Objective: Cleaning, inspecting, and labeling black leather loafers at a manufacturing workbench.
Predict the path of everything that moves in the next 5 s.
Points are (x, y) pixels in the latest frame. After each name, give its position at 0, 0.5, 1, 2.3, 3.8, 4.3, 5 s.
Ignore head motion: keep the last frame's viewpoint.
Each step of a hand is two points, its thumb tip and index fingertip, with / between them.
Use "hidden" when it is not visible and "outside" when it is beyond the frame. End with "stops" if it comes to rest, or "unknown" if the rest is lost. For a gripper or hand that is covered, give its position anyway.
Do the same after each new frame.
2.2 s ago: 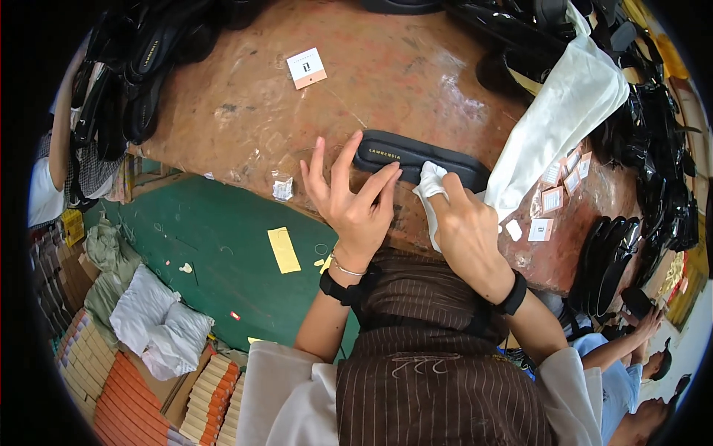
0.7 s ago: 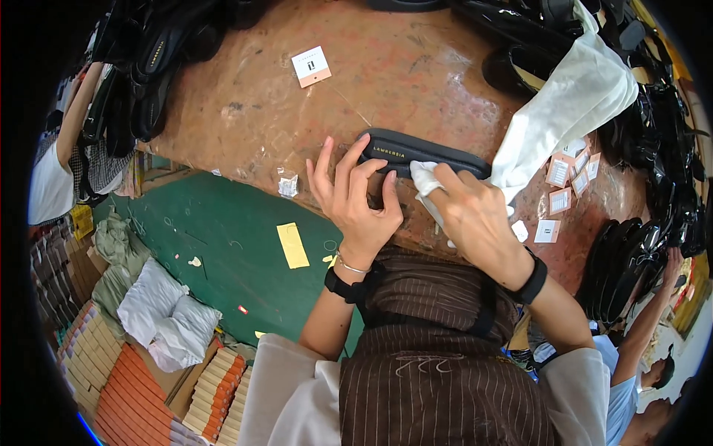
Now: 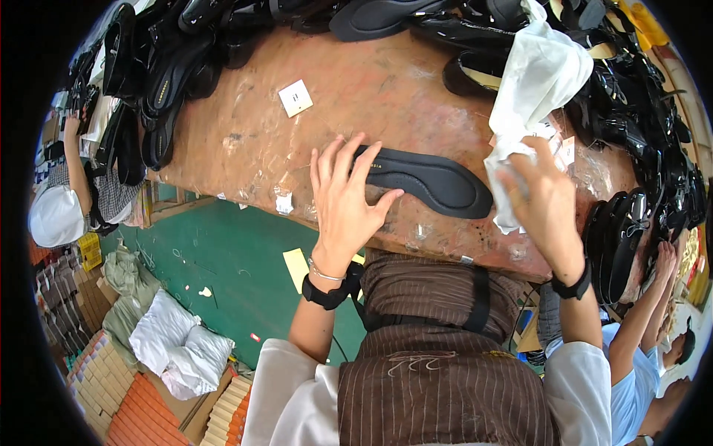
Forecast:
black insole: (423, 181) (440, 175) (492, 240) (619, 249) (451, 202) (470, 205) (465, 197)
white cloth: (533, 89) outside (508, 44) stops
black patent loafer: hidden hidden hidden (449, 211) (444, 190) (470, 177) (473, 178)
left hand: (389, 185)/(371, 142) (398, 202)/(378, 192) (462, 198)/(463, 195) (483, 220)/(444, 174) (383, 201)/(379, 186) (452, 261)/(467, 229) (461, 260)/(467, 237)

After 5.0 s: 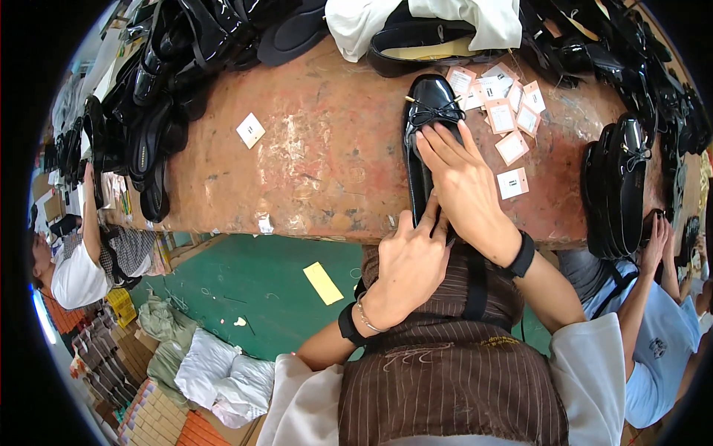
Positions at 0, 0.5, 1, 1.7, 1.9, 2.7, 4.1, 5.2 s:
black insole: (430, 178) (431, 174) (433, 170) (434, 166) (436, 159) hidden hidden hidden
black patent loafer: (432, 156) (435, 157) (434, 154) (439, 155) (440, 153) (438, 147) (423, 169) (300, 146)
stack of black patent loafers: (615, 187) (615, 187) (615, 187) (615, 187) (615, 187) (615, 187) (601, 182) (244, 200)
left hand: (444, 243)/(444, 218) (446, 243)/(444, 220) (444, 244)/(441, 226) (445, 237)/(445, 214) (442, 240)/(445, 216) (445, 236)/(443, 219) (390, 207)/(400, 164) (317, 286)/(299, 209)
right hand: (438, 176)/(426, 140) (442, 168)/(435, 142) (433, 176)/(424, 133) (449, 167)/(451, 134) (448, 196)/(446, 147) (437, 145)/(431, 105) (621, 241)/(634, 217) (353, 276)/(330, 196)

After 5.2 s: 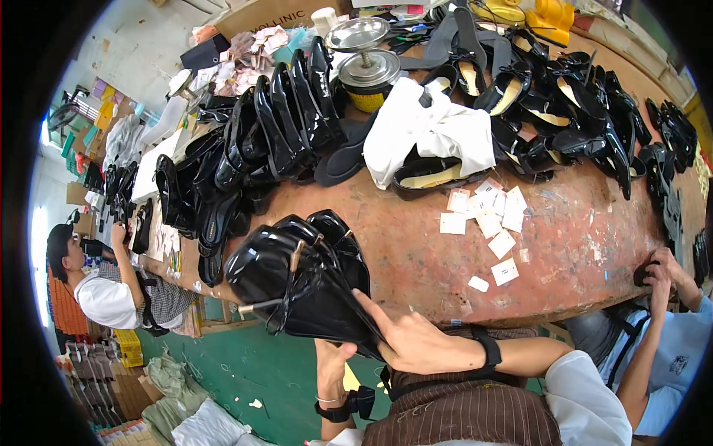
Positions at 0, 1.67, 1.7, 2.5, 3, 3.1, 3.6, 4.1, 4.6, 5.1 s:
white cloth: (429, 128) (415, 185) (411, 202) (400, 197) (385, 280) (392, 220) (447, 312) (462, 270) (404, 342) (387, 256)
black patent loafer: (345, 251) (337, 251) (338, 251) (334, 251) (322, 266) (327, 259) (328, 256) hidden hidden hidden
stack of black patent loafers: (299, 284) (369, 261) (366, 262) (363, 269) (354, 280) (370, 279) (386, 266) (366, 256) (326, 260) (313, 285)
left hand: (351, 343)/(339, 297) (392, 293)/(314, 271) (393, 293)/(316, 270) (392, 304)/(310, 267) (316, 300)/(310, 271) (340, 309)/(309, 265) (381, 328)/(315, 263) (358, 300)/(318, 250) (333, 356)/(332, 332) (315, 300)/(319, 277)
right hand: (377, 341)/(365, 285) (401, 229)/(405, 226) (386, 254)/(389, 249) (384, 214)/(369, 184) (393, 291)/(388, 261) (382, 256)/(387, 213) (468, 285)/(456, 276) (470, 272)/(468, 253) (408, 322)/(408, 294) (367, 250)/(369, 222)

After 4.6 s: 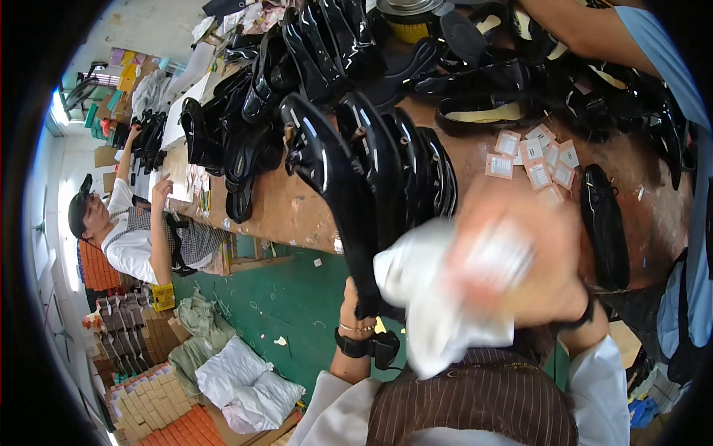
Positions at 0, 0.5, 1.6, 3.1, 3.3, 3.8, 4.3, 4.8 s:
white cloth: (443, 292) (436, 190) (505, 75) outside outside outside hidden hidden
stack of black patent loafers: (368, 190) (351, 217) (152, 126) (230, 94) stops
black patent loafer: hidden hidden (365, 24) (365, 24) (365, 25) (320, 19) (449, 176) (463, 212)
black patent loafer: hidden hidden hidden hidden (345, 29) (335, 36) (484, 187) (497, 183)
black patent loafer: hidden hidden hidden hidden (324, 33) (343, 48) (498, 195) (512, 188)
pink and white hang tag: hidden hidden hidden hidden (576, 172) (579, 226) (579, 243) hidden
left hand: (362, 296)/(366, 269) (351, 232)/(358, 209) (178, 151)/(164, 143) (369, 81)/(320, 68) (375, 62)/(310, 52) (324, 45)/(286, 38) (452, 239)/(439, 205) (452, 235)/(432, 203)
right hand: (456, 269)/(461, 233) (415, 176)/(420, 144) (521, 23)/(514, 20) (564, 196)/(568, 200) (575, 201)/(577, 206) (599, 201)/(595, 201) (593, 227)/(592, 218) (478, 248)/(485, 249)

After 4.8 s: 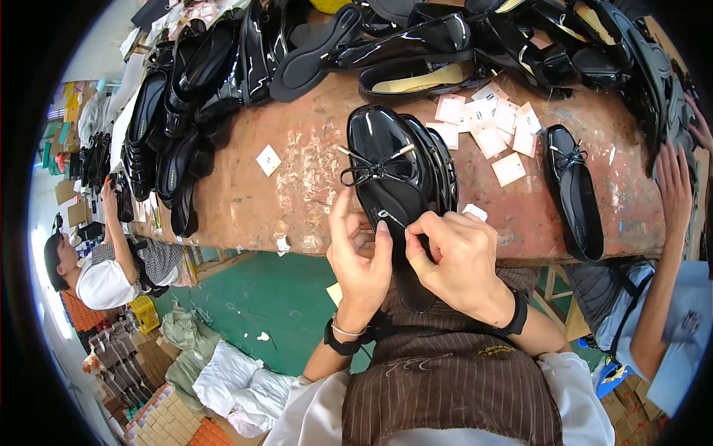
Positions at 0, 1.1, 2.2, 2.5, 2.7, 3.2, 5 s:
black patent loafer: (390, 201) (388, 198) (316, 196) stops
black patent loafer: (432, 178) (432, 178) (432, 178) (432, 178) (432, 178) (432, 178) (414, 201)
pink and white hang tag: hidden hidden (411, 256) (398, 243) (390, 232) (393, 241) (317, 214)
left hand: (387, 224)/(358, 192) (376, 216)/(370, 206) (351, 205)/(353, 212) (368, 222)/(375, 212) (370, 222)/(370, 207) (373, 223)/(367, 208) (389, 225)/(395, 201)
right hand: (415, 237)/(423, 238) (405, 220)/(405, 216) (412, 237)/(405, 231) (397, 226)/(398, 214) (395, 231)/(398, 219) (391, 228)/(395, 217) (421, 227)/(425, 227)

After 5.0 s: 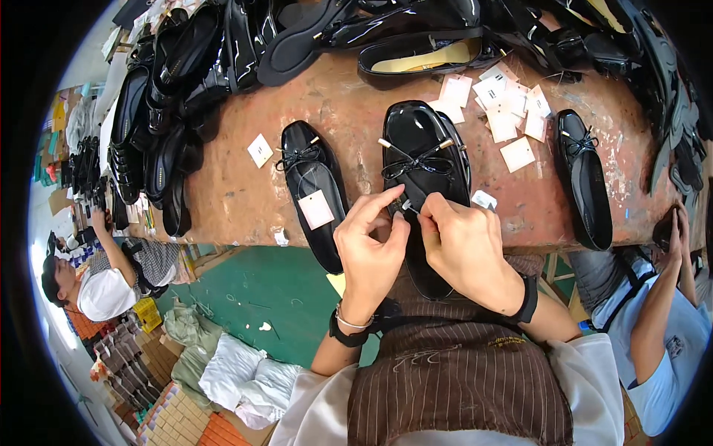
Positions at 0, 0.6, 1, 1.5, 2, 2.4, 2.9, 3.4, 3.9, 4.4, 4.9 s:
black patent loafer: (421, 192) (427, 191) (425, 191) (425, 191) (425, 191) (425, 191) (413, 197) (296, 183) stops
black patent loafer: (461, 173) (461, 173) (461, 173) (461, 173) (461, 173) (461, 173) (461, 173) (461, 173) (435, 199) stops
pink and white hang tag: hidden hidden (451, 265) (428, 245) (435, 238) (438, 236) (423, 204) (304, 168) stops
left hand: (394, 217)/(399, 191) (397, 206)/(393, 199) (384, 205)/(387, 200) (399, 230)/(394, 205) (401, 229)/(392, 211) (405, 231)/(393, 219) (405, 227)/(385, 226) (288, 204)/(277, 200) (410, 223)/(418, 198) (403, 215)/(414, 189) (410, 205)/(408, 199)
right hand: (428, 219)/(433, 218) (425, 216)/(427, 207) (457, 256)/(434, 241) (420, 224)/(419, 213) (412, 230)/(423, 216) (411, 234)/(421, 225) (554, 86)/(545, 85) (557, 77)/(545, 74) (433, 232)/(440, 232) (429, 221)/(432, 219) (444, 233)/(449, 227)

